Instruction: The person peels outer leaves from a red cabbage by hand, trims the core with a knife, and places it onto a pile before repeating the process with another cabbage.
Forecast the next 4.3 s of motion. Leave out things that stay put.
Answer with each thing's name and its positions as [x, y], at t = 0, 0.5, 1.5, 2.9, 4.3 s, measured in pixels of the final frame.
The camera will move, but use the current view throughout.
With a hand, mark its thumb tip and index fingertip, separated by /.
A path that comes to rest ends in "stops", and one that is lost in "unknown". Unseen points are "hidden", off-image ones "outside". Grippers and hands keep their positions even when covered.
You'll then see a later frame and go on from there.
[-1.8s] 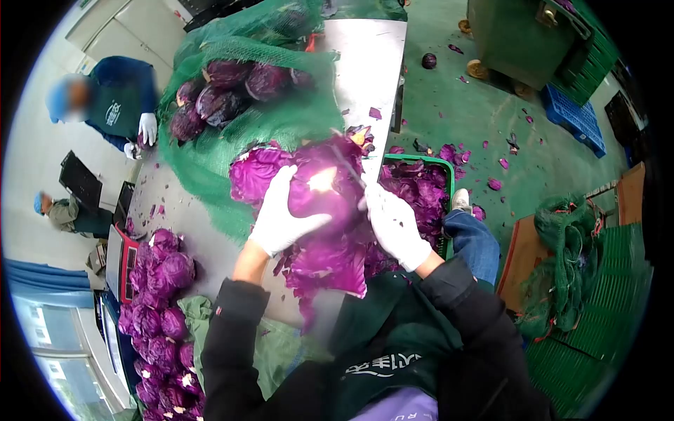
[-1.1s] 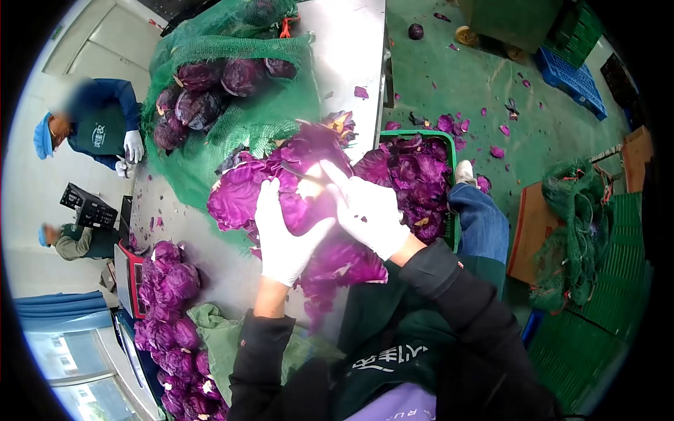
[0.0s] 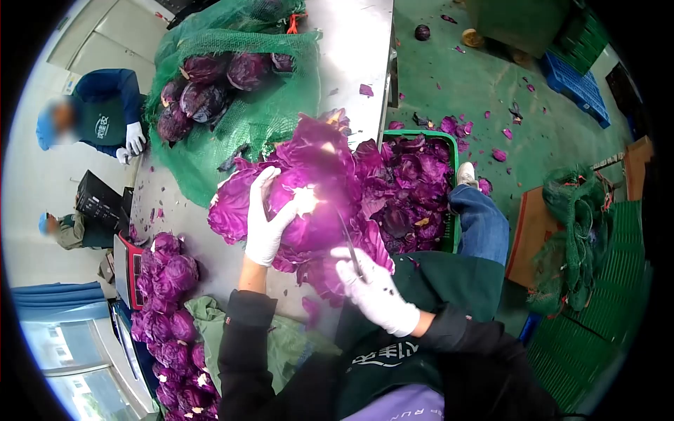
red cabbage head: [306, 209] [303, 218] [322, 192] [312, 199] [310, 195]
curved knife: [351, 246] [361, 187] [334, 175] [323, 188] [347, 162]
left hand: [298, 205]/[274, 169] [282, 215]/[250, 194] [344, 212]/[294, 165] [336, 214]/[278, 179] [329, 212]/[275, 173]
right hand: [337, 269]/[336, 252] [335, 206]/[343, 201] [351, 193]/[351, 152] [340, 206]/[348, 166] [356, 175]/[350, 163]

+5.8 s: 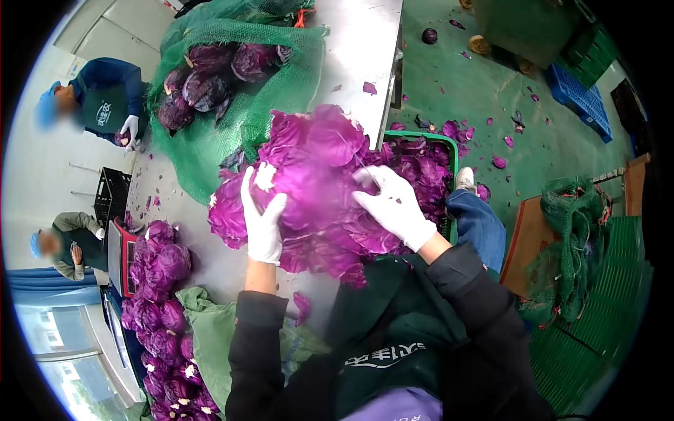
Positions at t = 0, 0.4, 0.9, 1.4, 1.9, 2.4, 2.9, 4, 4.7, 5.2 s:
red cabbage head: [298, 194] [273, 180] [294, 191] [276, 215] [304, 218] [302, 202] [341, 206] [302, 238] stops
curved knife: [356, 179] [390, 160] [354, 188] [408, 116] [365, 204] [342, 162] [361, 210] [322, 216] [304, 230] [350, 157]
left hand: [284, 196]/[253, 167] [234, 187]/[245, 168] [243, 202]/[261, 171] [221, 224]/[249, 189] [325, 245]/[256, 208] [299, 223]/[257, 171] [345, 232]/[312, 177] [329, 264]/[256, 223] [331, 259]/[264, 218] [332, 268]/[261, 229]
right hand: [357, 195]/[359, 176] [380, 187]/[381, 176] [327, 205]/[351, 151] [409, 144]/[417, 130] [343, 213]/[342, 209] [344, 175]/[339, 163] [387, 232]/[387, 223] [343, 233]/[337, 196] [328, 244]/[320, 200] [358, 173]/[350, 157]

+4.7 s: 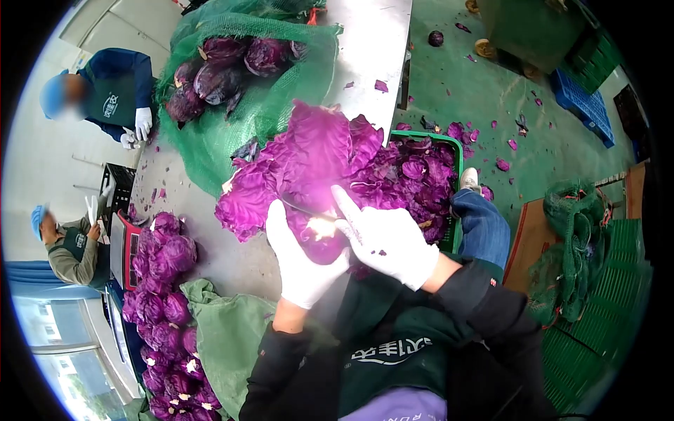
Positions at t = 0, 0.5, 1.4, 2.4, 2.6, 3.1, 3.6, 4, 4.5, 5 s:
red cabbage head: [318, 225] [321, 228] [324, 217] [325, 215] [332, 215] [338, 210] [322, 220] [315, 213] [321, 207] [315, 219]
curved knife: [321, 216] [366, 148] [337, 198] [365, 186] [374, 177] [378, 199] [430, 124] [339, 278] [337, 247] [359, 201]
left hand: [345, 248]/[280, 205] [345, 257]/[276, 215] [342, 244]/[283, 196] [324, 224]/[278, 197] [339, 214]/[290, 188] [373, 233]/[299, 185] [337, 242]/[281, 200] [314, 210]/[288, 185] [338, 222]/[326, 201] [309, 241]/[274, 193]
right hand: [344, 231]/[338, 187] [374, 163]/[366, 148] [353, 212]/[352, 191] [359, 230]/[362, 176] [365, 219]/[373, 183] [379, 217]/[381, 191] [420, 150]/[433, 132] [353, 248]/[332, 220] [358, 235]/[349, 219] [345, 230]/[344, 186]

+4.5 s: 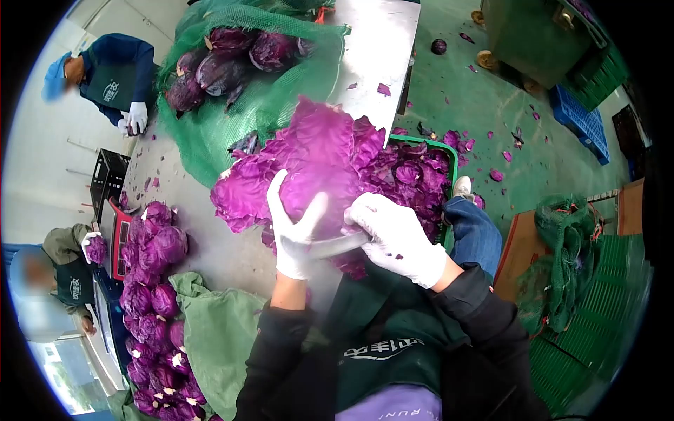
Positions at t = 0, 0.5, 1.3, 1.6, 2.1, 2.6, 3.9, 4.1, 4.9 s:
red cabbage head: [319, 205] [313, 217] [331, 238] [333, 234] [333, 222] [346, 212] [322, 226] [316, 227] [323, 216]
curved knife: [335, 245] [359, 201] [377, 209] [374, 194] [344, 227] [349, 232] [356, 184] [361, 185] [347, 201]
left hand: [335, 221]/[325, 199] [307, 238]/[273, 188] [357, 281]/[300, 204] [356, 267]/[292, 207] [358, 251]/[302, 202] [367, 246]/[320, 189] [333, 252]/[294, 217] [324, 248]/[271, 216] [334, 239]/[286, 195]
right hand: [356, 234]/[349, 219] [344, 229]/[345, 186] [353, 238]/[353, 205] [356, 227]/[361, 194] [349, 249]/[352, 215] [369, 235]/[371, 214] [343, 219]/[343, 193] [349, 216]/[349, 194] [376, 216]/[364, 200]

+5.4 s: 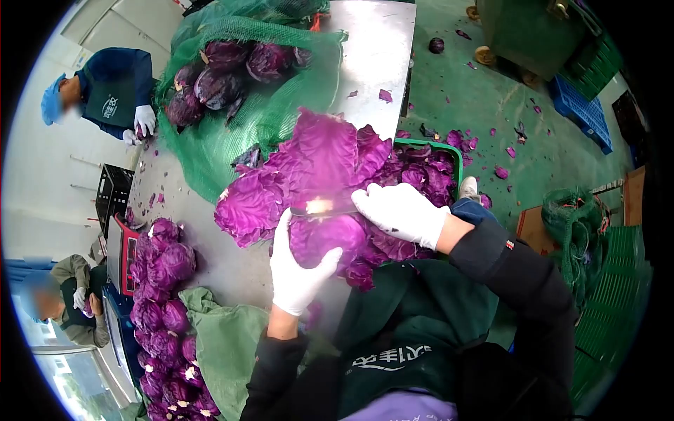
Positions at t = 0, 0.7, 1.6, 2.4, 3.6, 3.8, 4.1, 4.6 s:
red cabbage head: [325, 230] [322, 248] [327, 225] [328, 220] [330, 239] [324, 236] [316, 250] [282, 266]
curved knife: [335, 214] [353, 195] [360, 207] [333, 203] [371, 214] [415, 204] [352, 186] [363, 173]
left hand: [337, 252]/[289, 214] [332, 278]/[284, 234] [344, 251]/[285, 209] [345, 244]/[290, 204] [346, 262]/[288, 217] [332, 270]/[277, 228] [321, 290]/[270, 250] [260, 285]/[255, 252]
right hand: [368, 211]/[360, 197] [359, 221]/[354, 214] [377, 227]/[372, 194] [358, 220]/[351, 184] [382, 239]/[377, 203] [407, 221]/[407, 190] [339, 209]/[353, 174] [358, 193]/[358, 181]

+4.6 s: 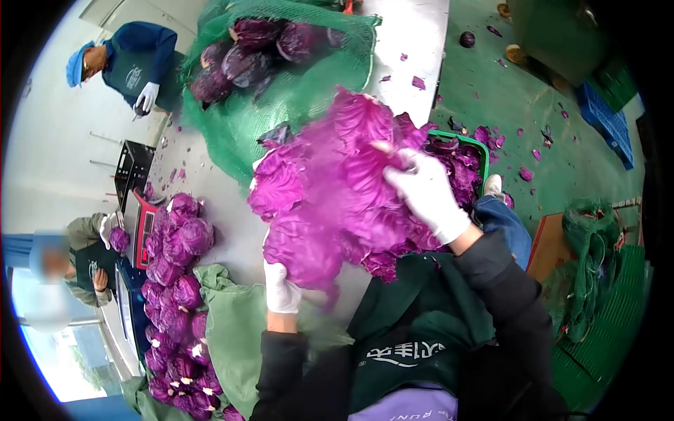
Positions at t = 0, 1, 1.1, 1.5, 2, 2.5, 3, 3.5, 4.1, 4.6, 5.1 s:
red cabbage head: [304, 247] [333, 237] [332, 241] [330, 232] [352, 204] [351, 203] [353, 203] [355, 200] [347, 194] [344, 195] [350, 217]
curved knife: [395, 157] [381, 194] [384, 196] [376, 223] [388, 182] [386, 214] [391, 212] [391, 205] [378, 193] [414, 154] [370, 124]
left hand: [280, 265]/[277, 231] [275, 238]/[305, 214] [273, 239]/[303, 216] [293, 234]/[309, 220] [367, 229]/[308, 190] [375, 226]/[309, 185] [376, 229]/[315, 181] [377, 223]/[317, 179] [373, 209]/[311, 176] [371, 209]/[313, 177] [375, 239]/[313, 199]
right hand: [389, 177]/[389, 165] [376, 214]/[374, 225] [378, 214]/[377, 223] [358, 242]/[365, 213] [398, 206]/[396, 187] [422, 230]/[406, 208] [421, 228]/[404, 207] [421, 219]/[410, 202] [404, 201]/[396, 182] [406, 162]/[407, 153] [364, 126]/[374, 130]

